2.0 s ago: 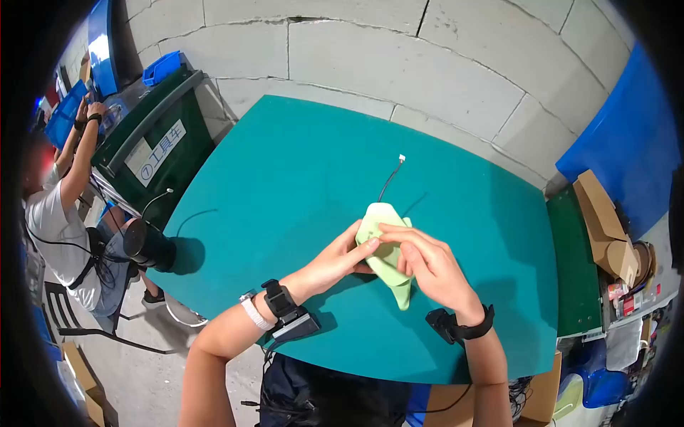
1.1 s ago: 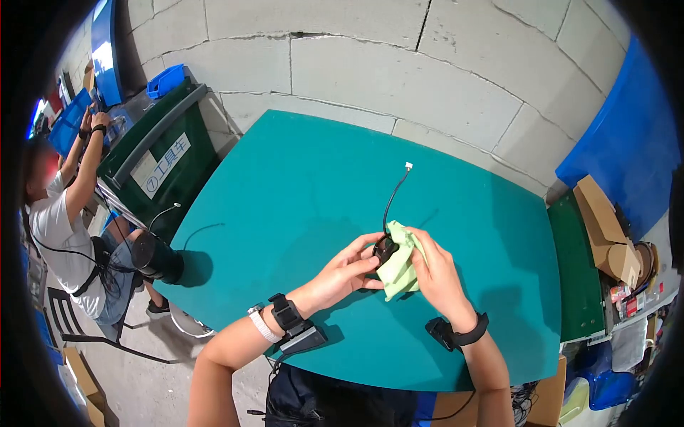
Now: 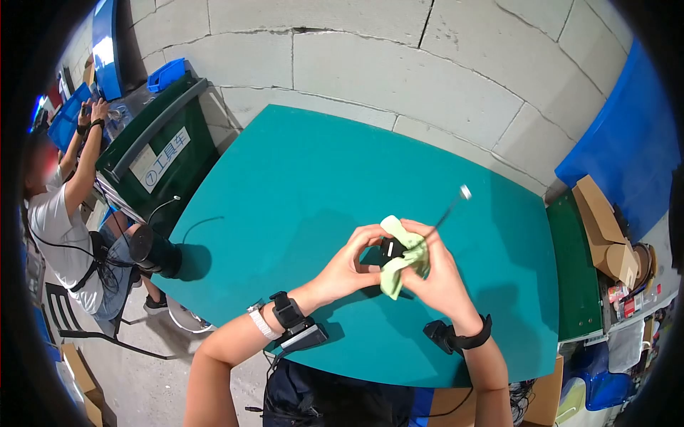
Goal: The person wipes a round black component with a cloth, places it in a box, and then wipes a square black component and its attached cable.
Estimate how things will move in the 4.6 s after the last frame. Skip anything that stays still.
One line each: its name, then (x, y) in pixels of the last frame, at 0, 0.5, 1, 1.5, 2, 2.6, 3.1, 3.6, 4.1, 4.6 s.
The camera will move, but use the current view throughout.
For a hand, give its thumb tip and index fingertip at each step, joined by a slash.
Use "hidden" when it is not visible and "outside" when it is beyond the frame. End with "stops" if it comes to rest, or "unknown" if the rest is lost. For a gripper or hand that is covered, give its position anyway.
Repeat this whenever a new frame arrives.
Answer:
light green cloth: (406, 256) (382, 254) (396, 250) (398, 273) (404, 267) (424, 263) (421, 262) (405, 256) (449, 231) (449, 225)
round black component with cable: (390, 252) (380, 247) (370, 241) (381, 265) (386, 265) (390, 253) (390, 266) (394, 288) (396, 284) (400, 268)
left hand: (391, 277)/(393, 233) (362, 237)/(385, 227) (376, 251)/(380, 222) (395, 289)/(396, 260) (392, 285)/(396, 253) (377, 256)/(381, 215) (386, 265)/(392, 224) (395, 287)/(395, 232) (393, 285)/(403, 256) (380, 269)/(396, 240)
right hand: (404, 266)/(407, 230) (383, 277)/(393, 224) (413, 263)/(402, 225) (416, 263)/(403, 253) (413, 268)/(408, 251) (415, 273)/(401, 233) (416, 261)/(400, 244) (408, 260)/(403, 248) (466, 218)/(459, 208) (466, 228)/(461, 204)

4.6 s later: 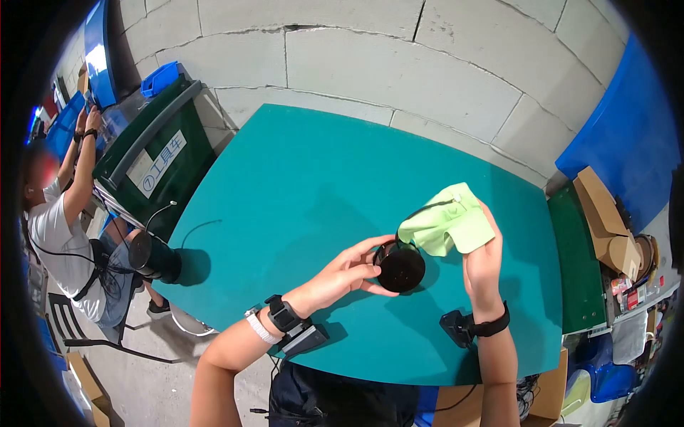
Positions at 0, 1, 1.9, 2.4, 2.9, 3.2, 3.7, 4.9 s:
light green cloth: (449, 222) (408, 257) (412, 257) (413, 260) (429, 245) (437, 246) (431, 252) (447, 252)
round black component with cable: (400, 267) (385, 244) (390, 243) (396, 245) (389, 250) (396, 256) (388, 246) (587, 343)
left hand: (380, 269)/(395, 238) (376, 250)/(386, 227) (369, 247)/(387, 228) (376, 252)/(389, 231) (376, 252)/(382, 227) (382, 260)/(386, 220) (373, 245)/(380, 220) (393, 389)/(426, 367)
right hand: (467, 224)/(461, 200) (410, 255)/(403, 220) (410, 258)/(408, 219) (407, 260)/(407, 223) (425, 249)/(414, 225) (438, 237)/(419, 228) (425, 243)/(408, 251) (583, 358)/(585, 347)

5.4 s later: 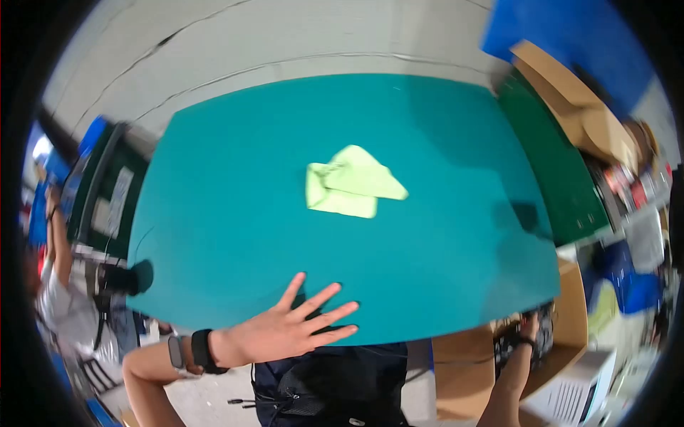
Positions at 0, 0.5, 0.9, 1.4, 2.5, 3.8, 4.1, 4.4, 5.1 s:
light green cloth: (351, 184) (351, 184) (351, 184) (351, 184) (351, 184) (297, 158) (299, 136) (228, 177) (243, 184)
round black component with cable: (110, 278) (110, 278) (110, 278) (110, 278) (110, 278) (219, 181) (253, 187) (243, 211) (246, 207)
left hand: (313, 350)/(353, 325) (314, 341)/(356, 330) (318, 340)/(355, 327) (316, 336)/(352, 324) (314, 354)/(344, 331) (223, 202)/(199, 155) (254, 206)/(241, 168) (245, 209)/(248, 176) (226, 196)/(245, 174)
right hand: (538, 310)/(531, 312) (522, 309)/(518, 309) (515, 318)/(512, 316) (493, 316)/(488, 315) (576, 292)/(568, 297) (300, 118)/(288, 118) (305, 122)/(306, 114) (236, 201)/(226, 170) (239, 176)/(230, 167)

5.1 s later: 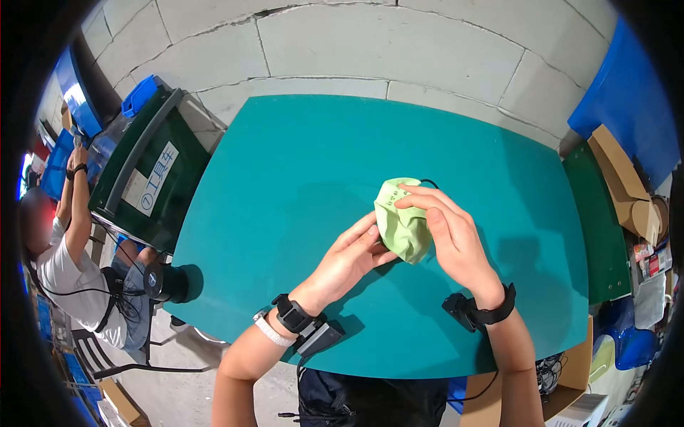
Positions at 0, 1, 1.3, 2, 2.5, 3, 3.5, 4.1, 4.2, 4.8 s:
light green cloth: (403, 221) (409, 221) (403, 218) (384, 218) (393, 231) (394, 224) (394, 214) (418, 212) (420, 210) (413, 226)
round black component with cable: (383, 240) (382, 218) (379, 210) (362, 207) (372, 222) (371, 225) (374, 222) (387, 225) (386, 224) (385, 232)
left hand: (379, 229)/(392, 206) (393, 249)/(387, 201) (389, 241)/(378, 194) (352, 215)/(369, 196) (384, 247)/(382, 207) (391, 249)/(385, 204) (366, 219)/(376, 196) (377, 228)/(381, 196) (378, 227)/(377, 192) (378, 227)/(377, 191)
right hand: (419, 218)/(403, 203) (416, 220)/(410, 204) (414, 221)/(408, 211) (396, 251)/(385, 244) (409, 225)/(403, 221) (413, 220)/(406, 202) (402, 238)/(402, 189) (424, 209)/(414, 195) (434, 202)/(415, 195) (437, 200)/(399, 194)

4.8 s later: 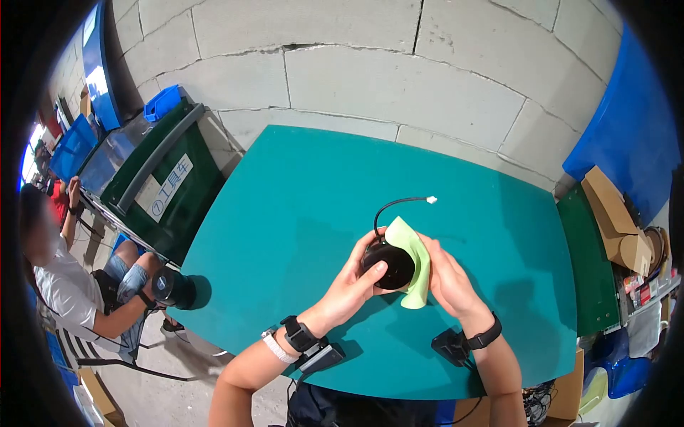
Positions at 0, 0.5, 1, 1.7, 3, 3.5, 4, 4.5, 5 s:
light green cloth: (414, 260) (405, 255) (399, 256) (414, 262) (415, 273) (463, 262) stops
round black component with cable: (388, 265) (380, 255) (380, 252) (391, 266) (393, 268) (387, 253) (393, 253) (398, 255) (401, 252)
left hand: (384, 260)/(383, 228) (360, 242)/(378, 226) (371, 249)/(383, 227) (379, 256)/(392, 236) (393, 278)/(391, 238) (378, 256)/(372, 221) stops
right hand: (435, 239)/(403, 233) (423, 247)/(404, 236) (401, 268)/(412, 224) (404, 267)/(408, 233) (409, 263)/(405, 237) (439, 247)/(449, 222) (409, 268)/(416, 243) (411, 268)/(423, 245) (415, 265)/(424, 243)

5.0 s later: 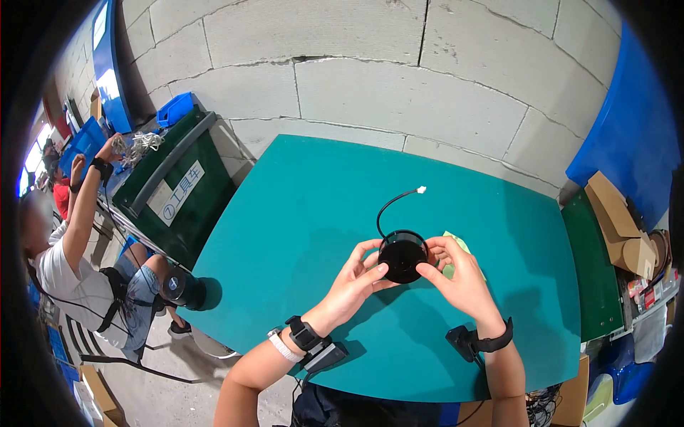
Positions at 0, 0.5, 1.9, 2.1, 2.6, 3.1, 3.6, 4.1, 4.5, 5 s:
light green cloth: (456, 249) (456, 249) (456, 249) (456, 249) (456, 249) (456, 249) (456, 249) (456, 249) (462, 270) (465, 265)
round black component with cable: (404, 256) (403, 255) (474, 240) (581, 285) (557, 391) hidden hidden hidden hidden hidden
round black component with cable: (180, 288) (180, 288) (180, 288) (180, 288) (180, 288) (180, 288) (180, 288) (180, 288) (183, 283) (204, 266)
left hand: (385, 263)/(388, 242) (390, 273)/(383, 240) (393, 277)/(406, 272) (408, 300)/(419, 295) (393, 407)/(426, 392) (391, 394)/(417, 386) (395, 405)/(425, 389) (198, 291)/(176, 252) (194, 296)/(167, 261) (218, 285)/(188, 246)
right hand: (417, 269)/(426, 248) (423, 267)/(425, 242) (467, 269)/(496, 219) (568, 302)/(600, 269) (563, 380)/(563, 389) (507, 387)/(507, 392) (554, 388)/(553, 387) (504, 307)/(505, 292) (456, 269)/(457, 262) (452, 275)/(456, 269)

